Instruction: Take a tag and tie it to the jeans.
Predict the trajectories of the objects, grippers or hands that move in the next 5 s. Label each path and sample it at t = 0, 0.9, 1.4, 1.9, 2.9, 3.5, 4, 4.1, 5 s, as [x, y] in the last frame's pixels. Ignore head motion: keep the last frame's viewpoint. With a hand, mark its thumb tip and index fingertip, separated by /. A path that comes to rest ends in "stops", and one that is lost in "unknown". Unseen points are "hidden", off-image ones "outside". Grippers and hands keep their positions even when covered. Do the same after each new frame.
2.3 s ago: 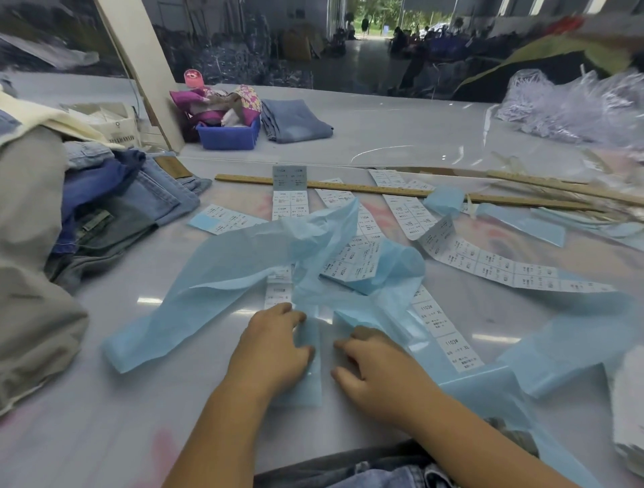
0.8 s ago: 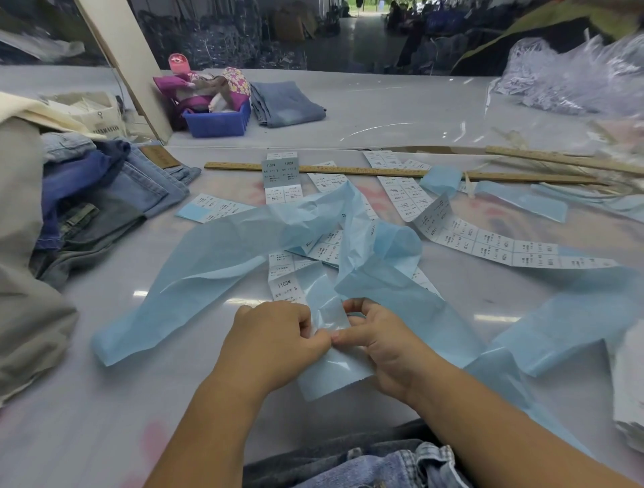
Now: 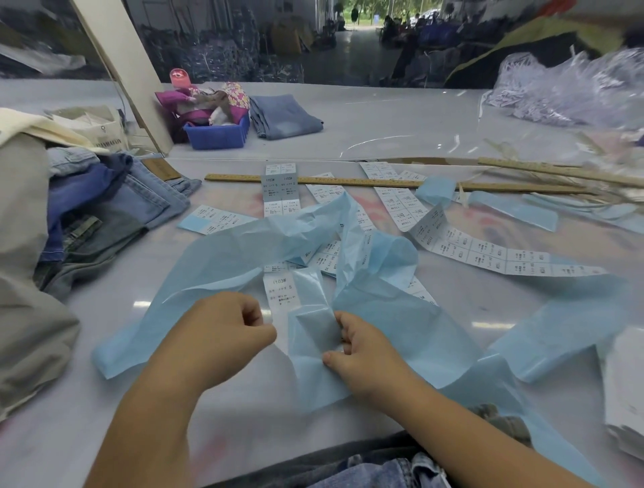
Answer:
blue label backing strip: [307, 322] [301, 299] [292, 335] stops
small white printed sticker: [281, 327] [286, 304] hidden hidden outside outside outside outside outside
white paper hang tag: [627, 387] [627, 387] [627, 387] [627, 387] [627, 387] outside outside stops
left hand: [263, 329]/[249, 336] [280, 323]/[263, 338] [265, 309]/[254, 325] outside outside outside outside outside outside
right hand: [324, 354]/[315, 325] [307, 333]/[312, 327] [316, 341]/[333, 348] outside outside outside outside outside outside

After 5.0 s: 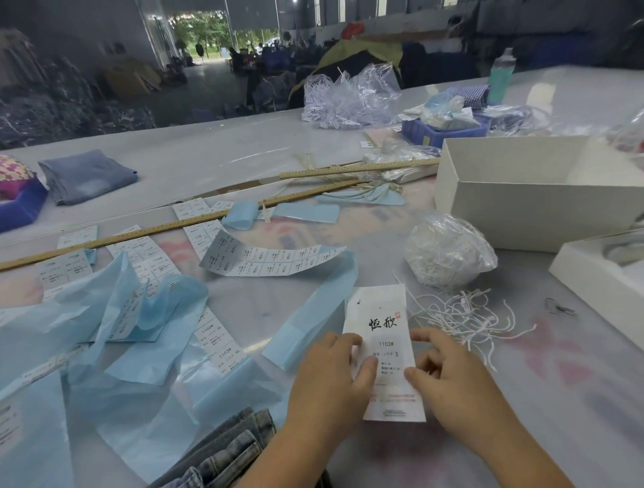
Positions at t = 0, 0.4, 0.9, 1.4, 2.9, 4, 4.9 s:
small white printed sticker: [390, 360] [392, 361] [378, 359] [375, 374] outside hidden outside
white paper hang tag: [385, 352] [390, 357] [379, 354] [374, 372] outside outside outside
white tag string: hidden hidden [432, 375] [455, 345] outside [415, 389] outside
tangle of white strings: [463, 320] [463, 320] [463, 320] [473, 314] outside [428, 460] [447, 439]
left hand: [374, 350]/[363, 331] [385, 340]/[372, 338] [361, 330]/[367, 356] [356, 359]/[361, 348] outside [343, 475]/[342, 445] outside
right hand: [407, 373]/[400, 344] [397, 363]/[409, 377] [450, 369]/[437, 362] [469, 345]/[463, 357] [348, 403]/[278, 452] [401, 358]/[387, 384] outside

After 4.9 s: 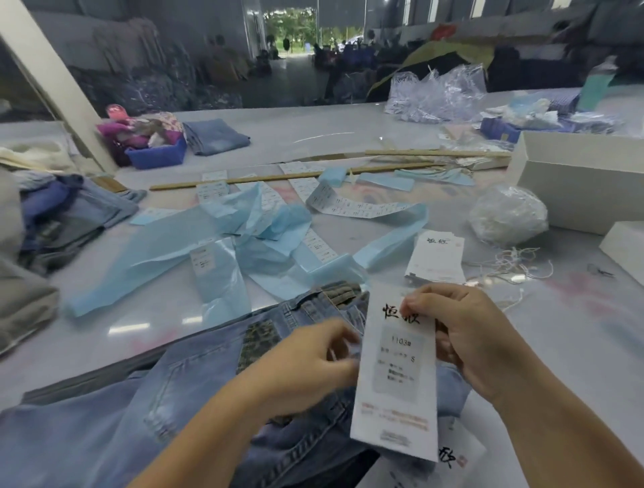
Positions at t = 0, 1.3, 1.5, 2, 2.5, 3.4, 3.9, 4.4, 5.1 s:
small white printed sticker: [397, 362] [383, 424] [389, 429] [395, 438] [400, 436] [389, 432] [390, 436] [420, 437] [419, 435]
white paper hang tag: [397, 370] [385, 432] [395, 439] [400, 447] [401, 444] [390, 435] [390, 438] [418, 439] [418, 440]
white tag string: [411, 300] [362, 354] [363, 351] [365, 361] [359, 355] [376, 348] [391, 349] [406, 337] [387, 336]
left hand: [371, 364]/[370, 343] [358, 377]/[361, 367] [365, 380]/[365, 367] [366, 387]/[364, 368] [338, 365]/[367, 364] [321, 330]/[324, 341] [365, 313]/[373, 333] [385, 335]/[394, 333] [381, 341]/[387, 349]
right hand: [405, 301]/[406, 319] [361, 349]/[373, 380] [362, 349]/[375, 375] [364, 362]/[373, 387] [356, 361]/[370, 388] [389, 349]/[395, 373] [436, 361]/[409, 351] [417, 350]/[395, 343] [382, 340]/[368, 358]

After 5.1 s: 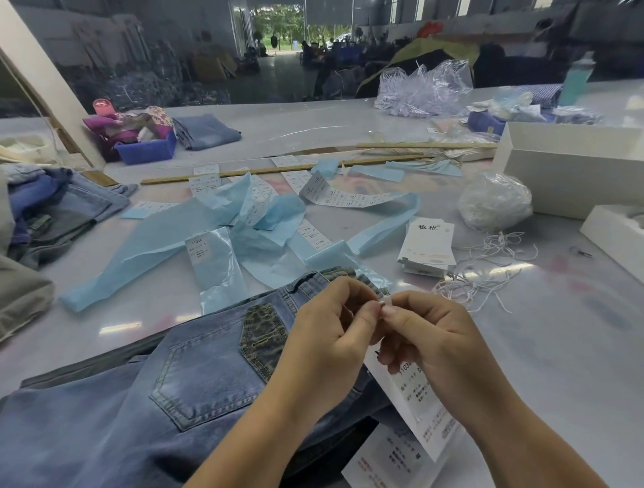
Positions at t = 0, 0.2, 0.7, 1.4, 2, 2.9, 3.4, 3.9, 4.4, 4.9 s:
small white printed sticker: [417, 387] [409, 384] [407, 375] [407, 380] [408, 384] hidden hidden hidden hidden hidden
white paper hang tag: [416, 392] [409, 389] [406, 379] [407, 382] [405, 386] [398, 399] [390, 400] [387, 397] [391, 401] [396, 407]
white tag string: [385, 302] [377, 302] [375, 299] [378, 311] [380, 311] [375, 315] [370, 317] [370, 321] stops
left hand: [380, 305]/[386, 313] [373, 304]/[377, 312] [373, 305]/[377, 314] [377, 312]/[379, 325] [378, 315]/[379, 329] [373, 320]/[374, 331] [372, 320]/[372, 333] [372, 325]/[374, 338] stops
right hand: [381, 307]/[368, 323] [375, 303]/[359, 315] [369, 311]/[370, 313] [381, 310]/[377, 318] [377, 320]/[379, 321] [373, 302]/[383, 329] [372, 309]/[378, 331] [369, 318]/[377, 338] [373, 312]/[383, 334] [373, 315]/[382, 336]

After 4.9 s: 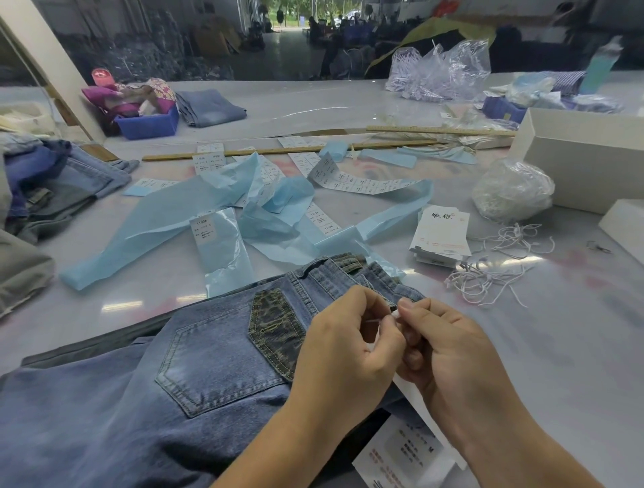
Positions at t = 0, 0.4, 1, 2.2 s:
white paper hang tag: [418, 402] [417, 403] [408, 387] [436, 383]
left hand: [398, 317]/[394, 331] [395, 318]/[391, 330] [403, 334]/[392, 326] [392, 326]/[376, 330]
right hand: [393, 305]/[403, 328] [392, 303]/[400, 325] [389, 316]/[406, 343] [420, 298]/[429, 320]

